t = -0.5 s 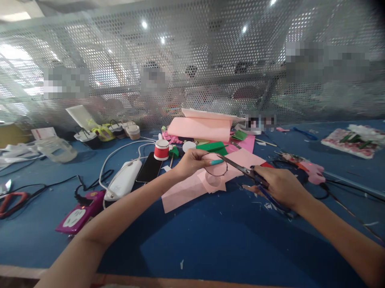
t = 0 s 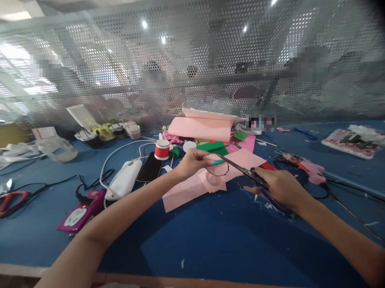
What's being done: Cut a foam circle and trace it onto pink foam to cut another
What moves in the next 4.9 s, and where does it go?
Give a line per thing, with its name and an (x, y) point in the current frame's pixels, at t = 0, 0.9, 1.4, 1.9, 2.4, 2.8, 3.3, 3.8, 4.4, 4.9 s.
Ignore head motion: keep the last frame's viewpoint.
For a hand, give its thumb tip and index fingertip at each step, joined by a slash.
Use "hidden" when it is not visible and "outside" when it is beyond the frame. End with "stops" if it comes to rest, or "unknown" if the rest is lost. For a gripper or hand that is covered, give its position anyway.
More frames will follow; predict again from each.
left hand: (217, 163)/(216, 163) (216, 163)/(212, 164) (218, 163)/(216, 159) (218, 164)/(217, 160) (218, 166)/(218, 162) (217, 166)/(218, 162) (216, 160)/(214, 157) (217, 163)/(211, 157) (219, 165)/(212, 161) (219, 166)/(216, 162)
right hand: (249, 183)/(254, 181) (247, 183)/(256, 182) (249, 179)/(255, 177) (247, 182)/(249, 173) (247, 185)/(251, 180) (246, 185)/(253, 181) (247, 179)/(254, 178) (245, 182)/(250, 178) (245, 183)/(250, 179) (246, 186)/(253, 183)

